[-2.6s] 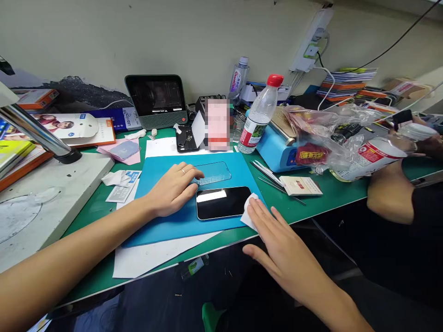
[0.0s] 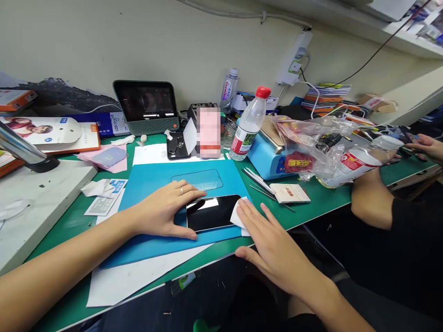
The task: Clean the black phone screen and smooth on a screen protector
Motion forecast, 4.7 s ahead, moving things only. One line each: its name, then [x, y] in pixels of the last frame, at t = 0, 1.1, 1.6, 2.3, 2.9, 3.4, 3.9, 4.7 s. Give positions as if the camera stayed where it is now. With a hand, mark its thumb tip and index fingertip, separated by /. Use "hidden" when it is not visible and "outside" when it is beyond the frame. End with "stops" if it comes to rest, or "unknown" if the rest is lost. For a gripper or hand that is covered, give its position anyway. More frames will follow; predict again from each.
white cleaning wipe: [239, 214] [236, 217] [234, 201] [228, 169] [233, 174] stops
clear glass screen protector: [199, 180] [199, 180] [199, 180] [193, 179] [198, 182] [194, 189] [196, 192] [204, 201]
left hand: [198, 238]/[208, 197] [198, 237]/[207, 194] [184, 188]/[186, 167] [187, 190]/[189, 169] [186, 193]/[201, 183] [182, 192]/[189, 197] [191, 190]/[200, 182] [198, 216]/[205, 186]
right hand: [233, 250]/[232, 204] [235, 242]/[228, 211] [240, 200]/[230, 197] [232, 174]/[226, 165] [209, 177]/[203, 181] [208, 189]/[199, 188] [212, 193]/[205, 196] [221, 210]/[217, 173]

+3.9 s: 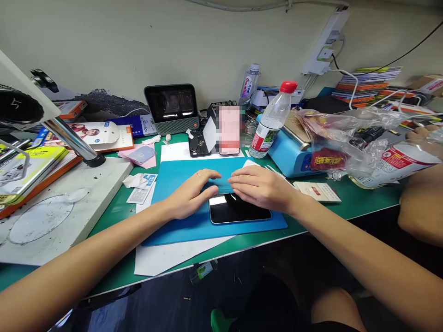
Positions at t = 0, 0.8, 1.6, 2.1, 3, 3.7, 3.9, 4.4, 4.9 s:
clear glass screen protector: [224, 186] [233, 194] [239, 204] [240, 205] stops
left hand: [216, 186]/[223, 179] [223, 210]/[229, 183] [222, 227]/[218, 196] [223, 225]/[218, 200] stops
right hand: [235, 190]/[228, 192] [244, 206]/[241, 170] [258, 212]/[253, 184] [259, 220]/[253, 184] [265, 219]/[262, 181] [265, 219]/[260, 182] [265, 218]/[261, 182] [263, 217]/[255, 187] [262, 218]/[254, 190]

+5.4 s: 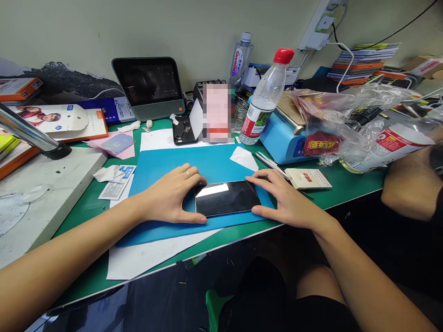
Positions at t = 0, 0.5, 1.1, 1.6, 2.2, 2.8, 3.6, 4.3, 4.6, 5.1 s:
white cleaning wipe: [244, 158] [244, 158] [238, 153] [204, 186] [203, 189] [254, 184] [259, 181] [247, 178] [227, 182] [229, 187]
right hand: [251, 208]/[243, 179] [251, 209]/[244, 181] [237, 156]/[235, 160] [210, 193]/[208, 199] [205, 197]/[204, 204] [256, 192]/[252, 196] [263, 190]/[259, 192] [251, 193]/[242, 190] [226, 198]/[218, 194] [228, 204]/[221, 201]

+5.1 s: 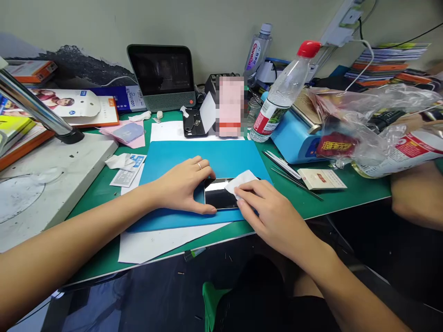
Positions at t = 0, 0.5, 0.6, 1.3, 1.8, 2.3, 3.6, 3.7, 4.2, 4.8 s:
white cleaning wipe: [240, 183] [223, 193] [227, 196] [261, 198] [272, 203] [237, 196] [265, 195] [259, 188] [221, 188] [255, 183]
left hand: [218, 213]/[213, 183] [219, 218]/[224, 169] [218, 219]/[225, 169] [218, 218]/[223, 177] [218, 216]/[223, 179] [217, 220]/[222, 180] [218, 218]/[220, 180] [218, 218]/[221, 180] [218, 220]/[217, 183] [221, 217]/[225, 172]
right hand: [240, 200]/[232, 196] [207, 221]/[210, 205] [209, 228]/[212, 210] [254, 220]/[247, 204] [281, 217]/[267, 205] [238, 218]/[225, 208] [252, 232]/[253, 195] [249, 221]/[247, 191] [195, 247]/[206, 194] [232, 233]/[241, 186]

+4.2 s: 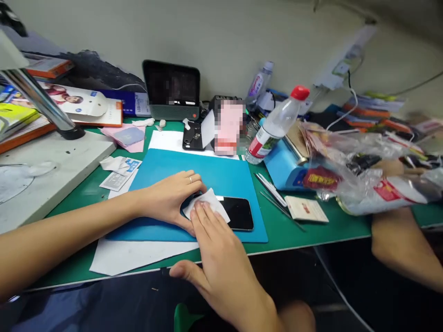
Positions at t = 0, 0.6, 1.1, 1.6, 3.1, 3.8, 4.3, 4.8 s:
white cleaning wipe: [206, 205] [240, 204] [211, 210] [242, 200] [217, 210] [211, 208] [242, 201] [213, 214]
left hand: [199, 237]/[203, 199] [202, 235]/[214, 189] [203, 198]/[211, 192] [204, 205]/[216, 185] [202, 208]/[216, 195] [201, 205]/[216, 192] [197, 241]/[219, 185] [195, 247]/[220, 193]
right hand: [171, 265]/[192, 209] [211, 253]/[227, 205] [171, 282]/[189, 217] [209, 241]/[229, 198] [180, 287]/[202, 218] [155, 278]/[186, 209] [215, 240]/[231, 199] [195, 272]/[203, 219]

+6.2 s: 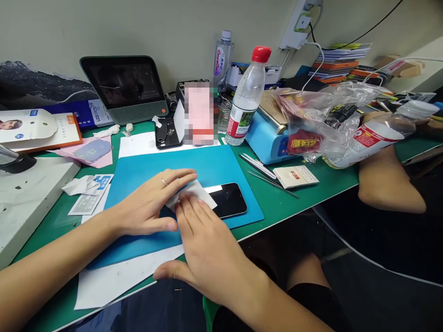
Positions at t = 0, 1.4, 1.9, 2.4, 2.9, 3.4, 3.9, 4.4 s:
white cleaning wipe: [194, 196] [194, 206] [232, 188] [191, 190] [195, 204] [237, 198] [195, 195] [229, 200]
left hand: [180, 229]/[198, 177] [182, 199]/[195, 182] [183, 212]/[196, 182] [175, 215]/[196, 175] [180, 214]/[198, 179] [178, 214]/[198, 180] [174, 227]/[201, 182] [187, 249]/[205, 184]
right hand: [149, 279]/[174, 203] [156, 307]/[179, 220] [215, 235]/[223, 188] [129, 269]/[162, 192] [139, 299]/[172, 213] [216, 249]/[228, 199] [136, 263]/[161, 196] [211, 260]/[218, 207]

